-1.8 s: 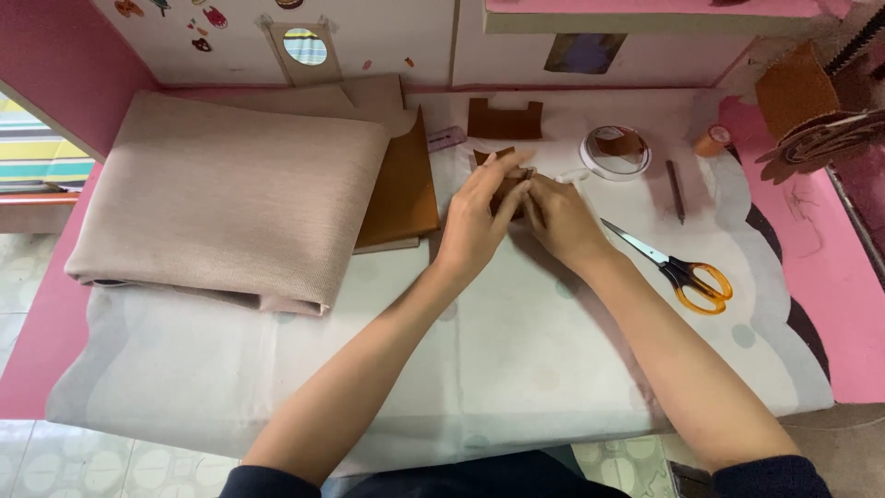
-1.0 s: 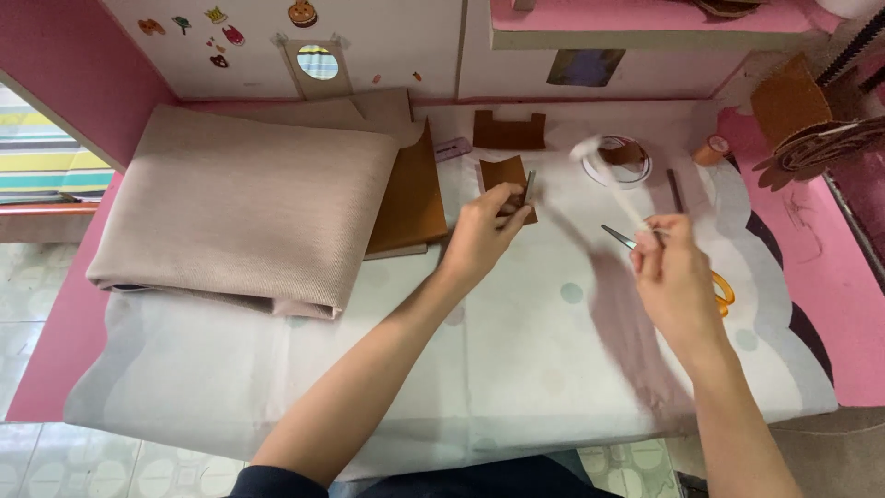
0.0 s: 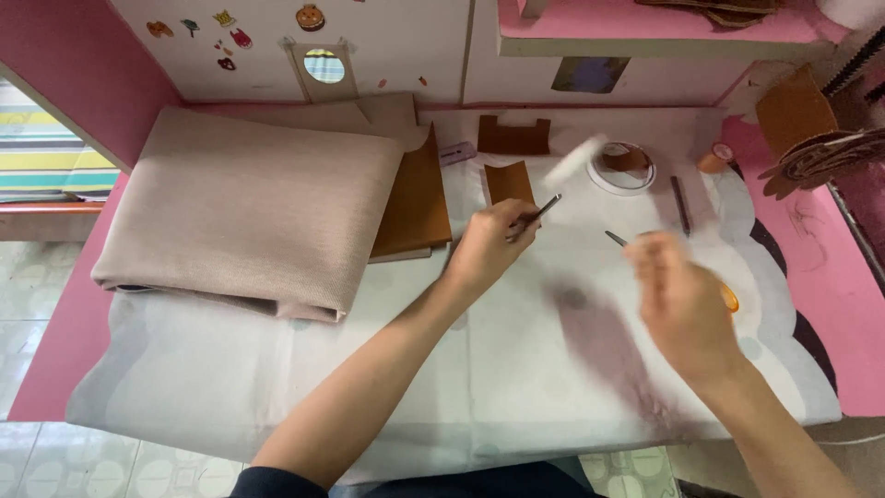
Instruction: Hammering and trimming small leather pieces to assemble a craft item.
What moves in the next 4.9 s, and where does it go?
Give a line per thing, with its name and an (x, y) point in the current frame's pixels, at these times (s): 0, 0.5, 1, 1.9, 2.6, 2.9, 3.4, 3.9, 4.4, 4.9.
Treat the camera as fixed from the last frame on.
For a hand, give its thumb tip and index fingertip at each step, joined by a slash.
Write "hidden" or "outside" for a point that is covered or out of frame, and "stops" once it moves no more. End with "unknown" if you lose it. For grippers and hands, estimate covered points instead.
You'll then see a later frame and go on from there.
small white mallet: (595, 190) (602, 189) (704, 174) (609, 170) (716, 192) (751, 174) (564, 216) (700, 205) (557, 220) (662, 184)
right hand: (642, 253)/(635, 253) (624, 259)/(625, 262) (671, 242)/(659, 252) (636, 251)/(634, 249) (657, 254)/(656, 262) (688, 239)/(668, 250) (599, 279)/(594, 285) (660, 262)/(624, 273) (592, 270)/(572, 295) (657, 263)/(613, 275)

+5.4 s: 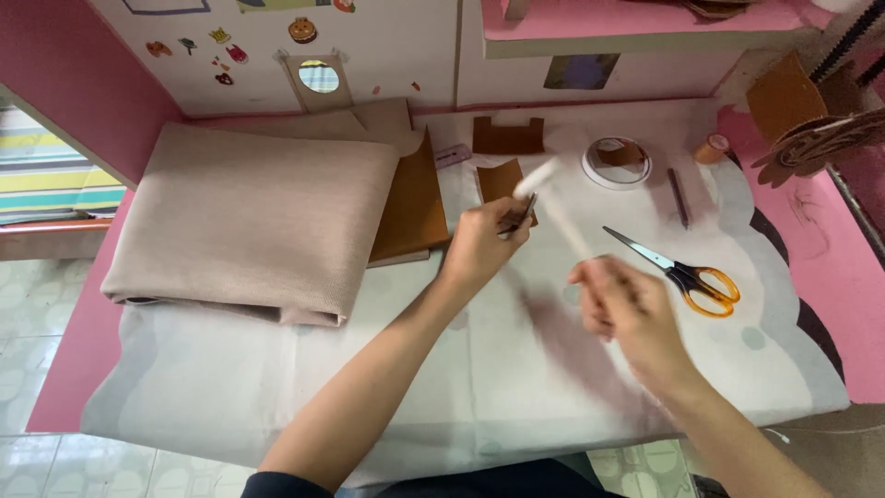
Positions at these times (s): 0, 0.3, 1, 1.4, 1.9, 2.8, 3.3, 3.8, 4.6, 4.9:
small white mallet: (556, 210) (548, 223) (613, 180) (624, 162) (546, 237) (546, 237) (546, 237) (546, 237) (546, 237) (564, 201)
metal hole punch: (527, 210) (521, 216) (528, 206) (529, 201) (532, 194) (554, 187) (543, 191) (538, 191) (527, 192) (523, 193)
left hand: (532, 225)/(529, 214) (527, 225)/(523, 217) (530, 223)/(526, 216) (529, 217)/(522, 216) (524, 217)/(522, 210) (511, 223)/(518, 207) (511, 223)/(518, 207) (510, 224)/(515, 209) (527, 202)/(531, 185) (525, 206)/(521, 184)
right hand: (597, 262)/(571, 281) (599, 261)/(570, 284) (637, 262)/(600, 289) (638, 214)/(606, 242) (531, 200)/(553, 176) (542, 178)/(541, 196) (527, 185)/(532, 200) (521, 193)/(529, 206) (534, 218)/(547, 177) (547, 231)/(567, 244)

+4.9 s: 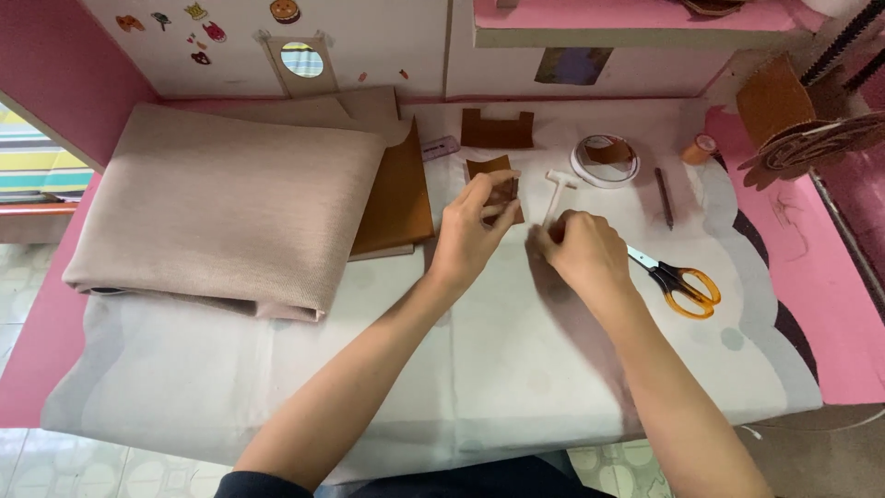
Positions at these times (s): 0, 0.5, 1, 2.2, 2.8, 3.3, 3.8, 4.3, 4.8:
small white mallet: (555, 199) (572, 171) (541, 216) (551, 201) (674, 178) (609, 186) (547, 213) (607, 207) (548, 212)
metal hole punch: (513, 190) (517, 192) (509, 208) (518, 205) (519, 205) (522, 207) (515, 212) (521, 206) (517, 213)
left hand: (515, 203)/(512, 181) (517, 208)/(522, 176) (517, 209)/(518, 198) (522, 212)/(522, 203) stops
right hand: (536, 229)/(556, 243) (595, 216)/(587, 222) (574, 265)/(580, 269) (570, 272)/(581, 272) (631, 250)/(605, 258) (601, 260)/(561, 267) (588, 273)/(550, 276) (589, 283)/(555, 299) (580, 270)/(552, 297)

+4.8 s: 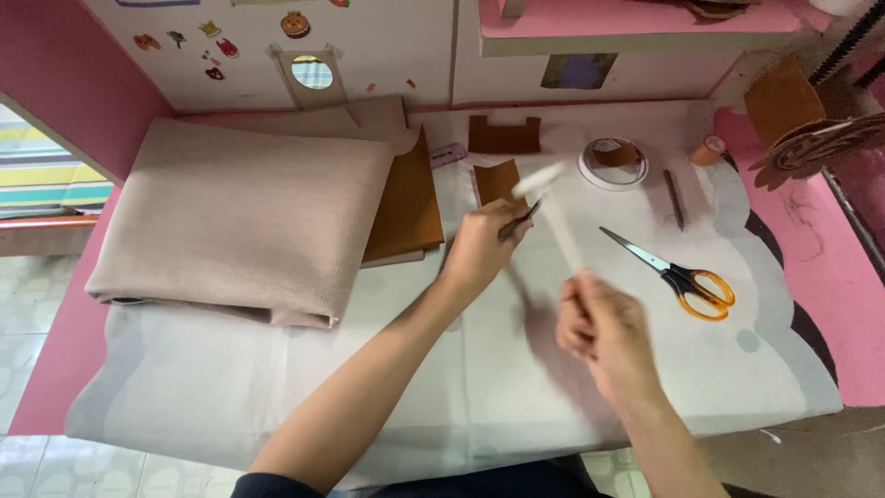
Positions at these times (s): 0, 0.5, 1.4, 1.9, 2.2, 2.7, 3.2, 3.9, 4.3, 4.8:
small white mallet: (556, 216) (659, 180) (614, 206) (567, 224) (567, 223) (652, 177) (567, 215) (648, 183) (712, 188) (622, 186)
right hand: (589, 273)/(562, 301) (644, 265)/(624, 305) (620, 277)/(601, 314) (594, 273)/(574, 315) (601, 272)/(582, 312) (666, 250)/(639, 255) (621, 269)/(621, 295) (665, 267)/(648, 288) (686, 257)/(641, 294) (645, 268)/(633, 291)

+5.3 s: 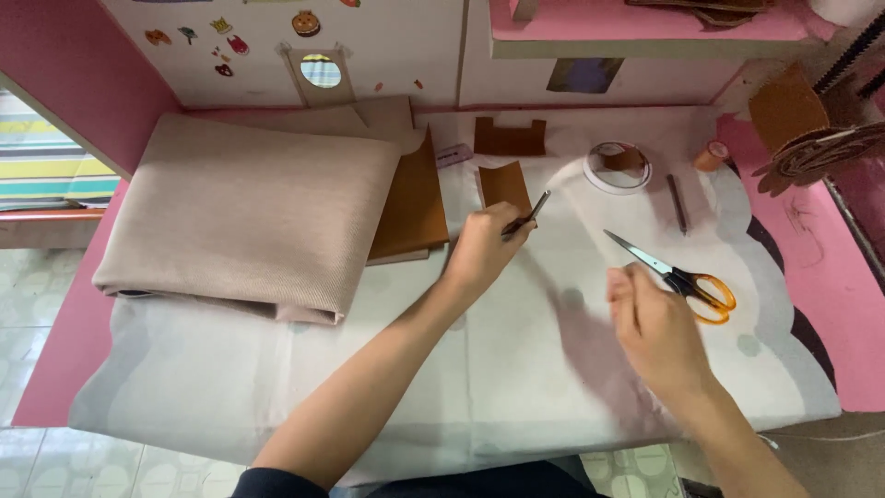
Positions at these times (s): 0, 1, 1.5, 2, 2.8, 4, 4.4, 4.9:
small white mallet: (582, 206) (587, 172) (587, 172) (587, 172) (587, 172) (598, 186) (598, 180) (628, 176)
metal hole punch: (532, 212) (534, 205) (554, 195) (551, 191) (546, 195) (540, 198) (546, 208) (541, 200)
left hand: (528, 227)/(526, 220) (527, 224)/(527, 213) (508, 223)/(524, 218) (510, 224)/(525, 219) (511, 224)/(522, 217) (544, 203)/(536, 189) (543, 223)/(544, 213) (536, 222)/(533, 220)
right hand: (613, 276)/(622, 303) (556, 213)/(569, 187) (548, 179)/(541, 207) (549, 169)/(539, 198) (538, 178)/(535, 206) (588, 213)/(594, 202) (652, 220)/(659, 219) (653, 253)/(640, 243)

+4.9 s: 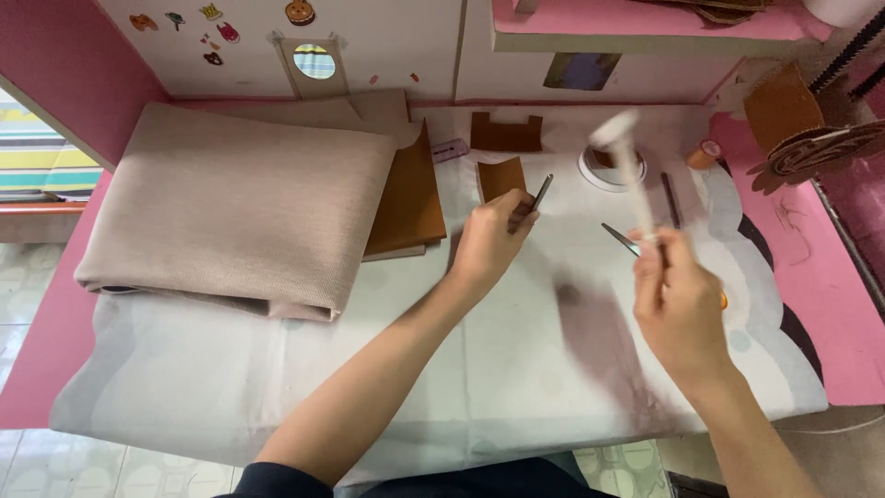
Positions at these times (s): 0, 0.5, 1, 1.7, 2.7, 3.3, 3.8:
small white mallet: (629, 172) (585, 181) (653, 167) (613, 187) (574, 217) (646, 192) (669, 172)
right hand: (651, 249)/(638, 239) (621, 250)/(625, 252) (662, 241)/(656, 243) (603, 269)/(604, 274) (600, 267)/(591, 307) (612, 271)/(624, 281) (637, 267)/(625, 281)

